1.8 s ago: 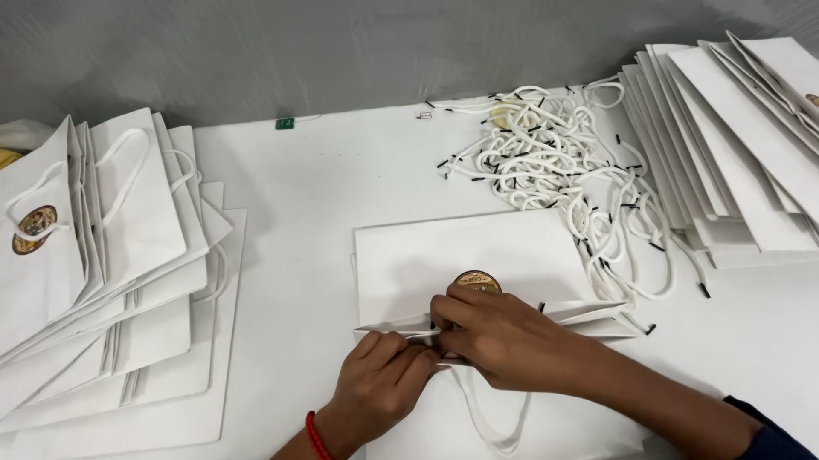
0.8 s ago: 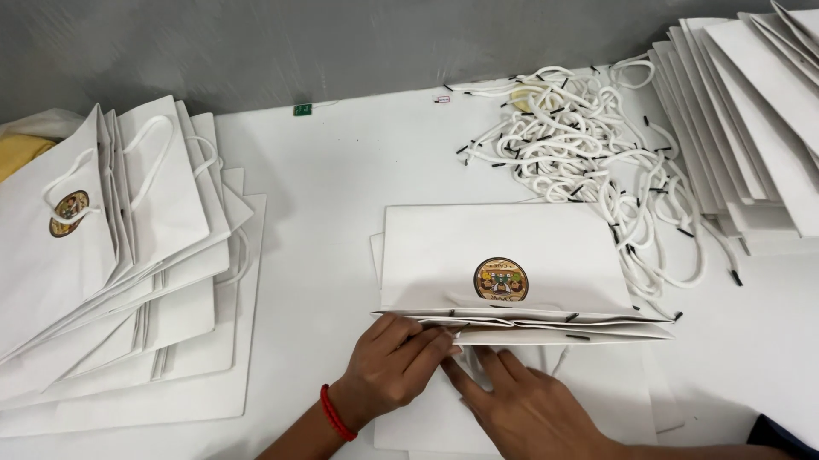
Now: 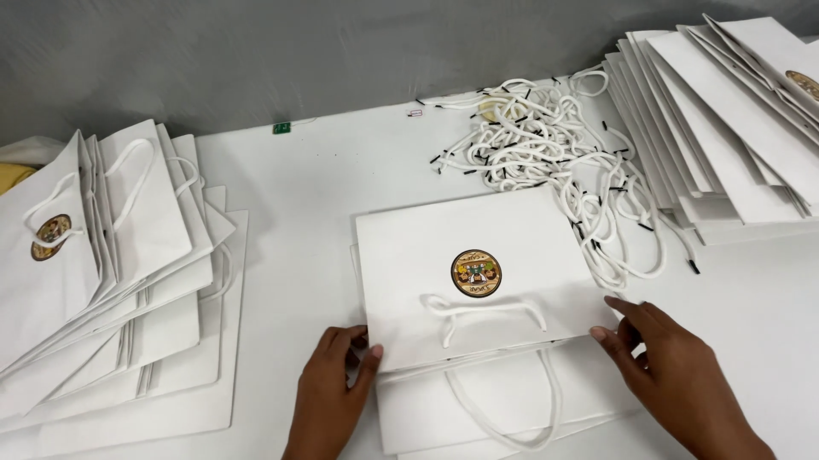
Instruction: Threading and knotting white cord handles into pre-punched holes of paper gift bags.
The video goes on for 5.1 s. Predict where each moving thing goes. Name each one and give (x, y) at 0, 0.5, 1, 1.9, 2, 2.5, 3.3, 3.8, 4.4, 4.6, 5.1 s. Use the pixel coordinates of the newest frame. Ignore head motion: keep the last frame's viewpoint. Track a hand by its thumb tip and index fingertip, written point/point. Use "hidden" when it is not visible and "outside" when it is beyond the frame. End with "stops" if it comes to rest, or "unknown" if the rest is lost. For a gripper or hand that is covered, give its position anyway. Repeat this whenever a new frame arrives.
white paper gift bag with round logo: (484, 307) (461, 303) (125, 264) (139, 219) stops
white paper gift bag with round logo: hidden hidden (490, 329) (454, 345) (463, 344) (470, 343) stops
white cord with black tips: (514, 442) (468, 432) (289, 304) (218, 177) stops
white cord with black tips: hidden hidden hidden hidden hidden (603, 265) (623, 255) (652, 231) (531, 346) (533, 357) (523, 308)
left hand: (380, 346)/(368, 332) (371, 400)/(341, 374) (129, 378)/(80, 357) (424, 326)/(385, 278) (430, 331)/(388, 285) (472, 326)/(456, 272) (482, 311)/(479, 275) stops
right hand: (596, 334)/(610, 312) (584, 338)/(596, 312) (540, 361)/(523, 339) (617, 316)/(609, 289) (616, 302)/(606, 280) (608, 301)/(602, 291) (642, 265)/(629, 267) (726, 241)/(723, 239) (537, 294)/(527, 280) (514, 315)/(504, 305) (587, 248)/(593, 253)

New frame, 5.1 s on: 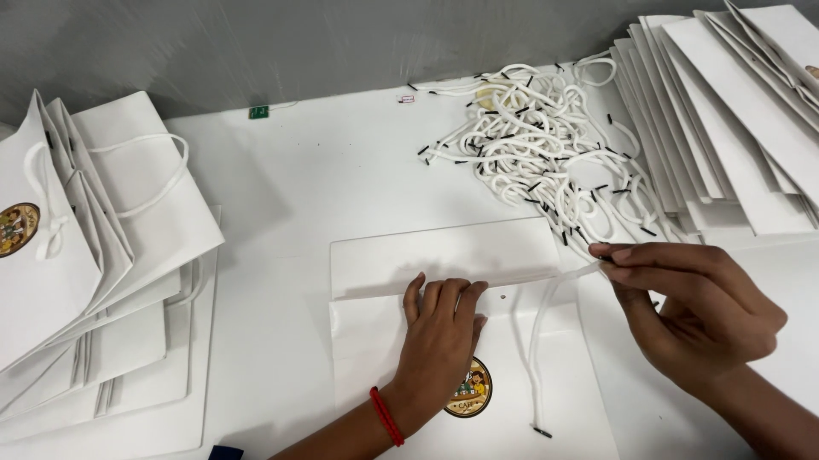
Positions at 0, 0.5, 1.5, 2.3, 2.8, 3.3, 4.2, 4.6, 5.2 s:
white cord with black tips: (535, 326) (530, 358) (539, 372) (541, 372) (561, 346) (558, 331) (517, 332) (514, 327) (405, 309)
left hand: (480, 317)/(480, 283) (483, 319)/(482, 287) (477, 323)/(488, 303) (467, 324)/(486, 289) (506, 344)/(527, 283) (507, 418)/(522, 364) (408, 323)/(400, 300) (396, 326)/(401, 306) (392, 315)/(402, 302)
right hand: (609, 262)/(617, 269) (520, 314)/(516, 307) (507, 312)/(500, 297) (542, 300)/(528, 281) (561, 352)/(566, 331) (627, 259)/(620, 252) (424, 315)/(415, 308) (421, 330)/(413, 320) (432, 317)/(421, 311)

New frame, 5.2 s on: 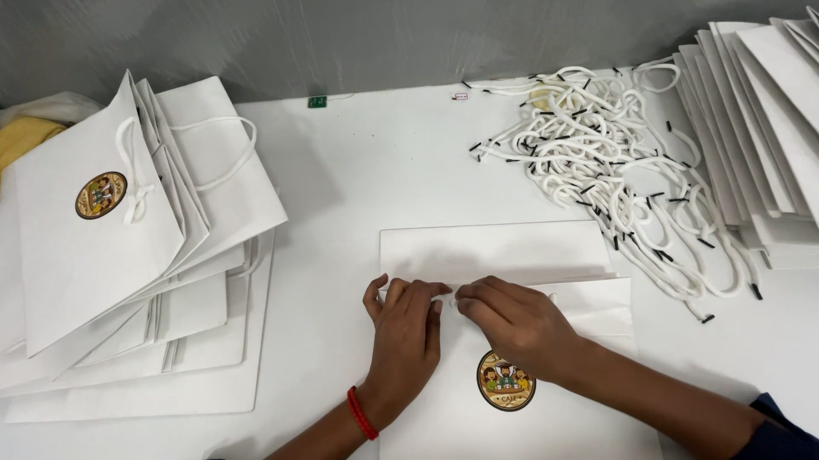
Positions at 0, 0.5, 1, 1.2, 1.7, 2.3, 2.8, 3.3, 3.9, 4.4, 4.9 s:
white paper gift bag with round logo: (509, 348) (508, 349) (508, 348) (508, 348) (512, 349) (515, 354) (515, 357) (518, 359) (508, 371) (505, 361) (491, 276)
white cord with black tips: (450, 299) (446, 298) (547, 305) (549, 302) (495, 328) (547, 356) (497, 340) (551, 348) (524, 383) (527, 403) (498, 277)
left hand: (435, 305)/(445, 293) (445, 309)/(446, 293) (436, 306)/(446, 301) (439, 308)/(446, 300) (461, 319)/(456, 312) (467, 323)/(459, 324) (454, 317)/(455, 313) (446, 312)/(450, 310) (454, 320)/(457, 323) (463, 332)/(470, 344) (536, 429)/(533, 423)
right hand: (476, 309)/(467, 301) (471, 314)/(470, 312) (461, 322)/(460, 322) (462, 322)/(459, 313) (469, 298)/(460, 294) (474, 317)/(466, 313) (475, 308)/(484, 301) (458, 368)/(471, 367) (518, 358)/(512, 326) (527, 376)/(532, 329) (556, 314)/(539, 266)

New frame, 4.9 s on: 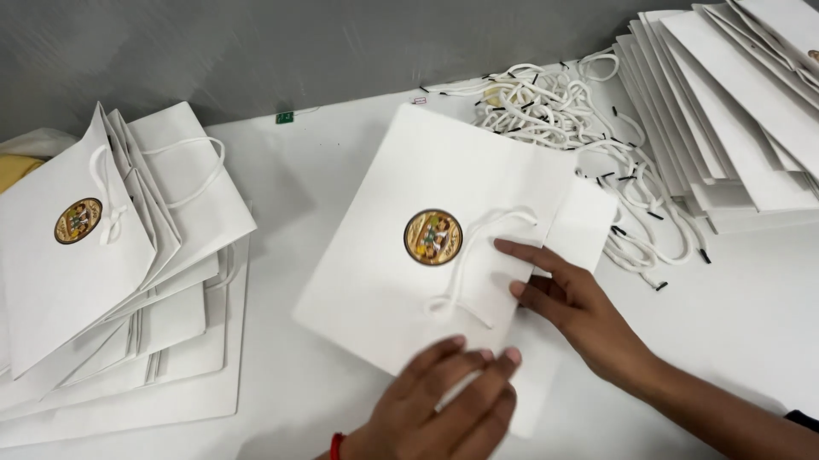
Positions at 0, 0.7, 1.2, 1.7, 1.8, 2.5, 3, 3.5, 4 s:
white paper gift bag with round logo: (454, 262) (469, 306) (471, 313) stops
white cord with black tips: (461, 262) (457, 293) hidden hidden hidden hidden hidden hidden hidden
white cord with black tips: hidden hidden (637, 267) (626, 281) (616, 282) (606, 264) (739, 242) (632, 351) (663, 357)
left hand: (495, 393)/(491, 388) (476, 355)/(477, 331) (504, 303)/(472, 300) (501, 293)/(477, 294) (501, 294)/(477, 294) (500, 292)/(479, 293) (500, 292)/(477, 295) (495, 292)/(479, 285) (496, 298)/(487, 288)
right hand: (515, 290)/(498, 249) (540, 372)/(489, 309) (675, 275)/(677, 261) (622, 326)/(627, 315) (615, 324)/(623, 318) (621, 305)/(612, 296) (790, 217)/(781, 212) (535, 297)/(523, 283) (527, 294)/(524, 282)

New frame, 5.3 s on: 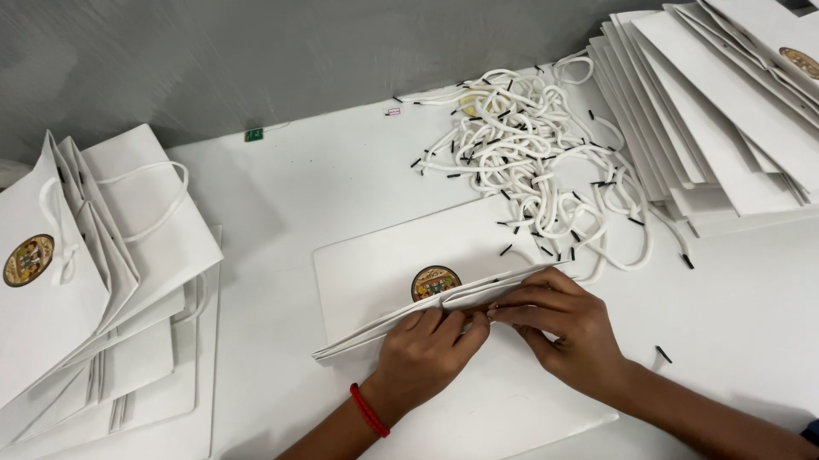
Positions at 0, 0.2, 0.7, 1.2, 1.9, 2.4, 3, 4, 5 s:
white cord with black tips: hidden hidden hidden (435, 314) (449, 316) (436, 320) (413, 325) hidden hidden
white cord with black tips: (653, 365) (655, 364) (656, 370) (576, 380) (558, 352) (466, 383) (464, 376) (512, 328) (419, 347)
left hand: (470, 321)/(477, 313) (470, 320)/(478, 312) (475, 316)/(468, 314) (475, 367)/(464, 344) (477, 440)/(476, 391) (405, 415)/(404, 394) (387, 362)/(396, 349) (395, 337)/(404, 331) (414, 349)/(409, 335)
right hand: (510, 325)/(496, 313) (516, 320)/(503, 303) (510, 321)/(519, 317) (560, 396)/(546, 364) (661, 330)/(637, 314) (452, 458)/(430, 446) (445, 452)/(417, 432) (416, 356)/(421, 349) (420, 339)/(422, 335)

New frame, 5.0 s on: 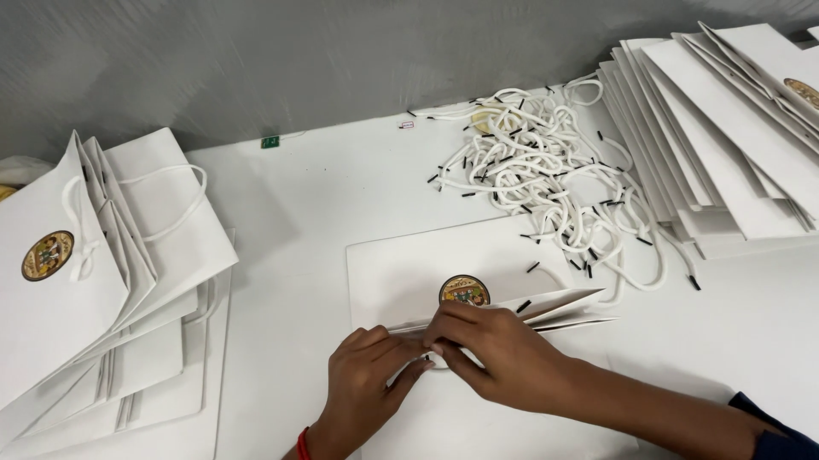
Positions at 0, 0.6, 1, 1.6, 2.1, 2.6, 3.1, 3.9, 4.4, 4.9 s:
white paper gift bag with round logo: (484, 339) (481, 344) (482, 343) (483, 343) (491, 340) (441, 334) (207, 305) (140, 227) stops
white cord with black tips: hidden hidden (430, 325) (440, 324) (474, 324) (442, 342) (187, 313) (114, 190) stops
white cord with black tips: (438, 362) (434, 371) (466, 383) (518, 402) (466, 445) outside (316, 372) (191, 164) stops
stack of flat white paper bags: (723, 133) (723, 133) (723, 133) (723, 133) (723, 133) (723, 133) (723, 133) (723, 133) (783, 116) outside
left hand: (428, 363)/(423, 349) (430, 371)/(421, 367) (420, 370)/(417, 364) (414, 365)/(416, 356) (377, 361)/(374, 360) (347, 394)/(321, 370) (125, 422)/(104, 393) (449, 383)/(433, 338) (467, 394)/(462, 345) (595, 318)/(596, 295)
right hand: (436, 353)/(438, 349) (447, 361)/(433, 354) (444, 368)/(430, 344) (432, 434)/(425, 413) (566, 376)/(575, 364) (572, 349)/(581, 341) (572, 351)/(561, 339) (684, 190)/(713, 150) (706, 186)/(711, 140) (730, 267)/(712, 237)

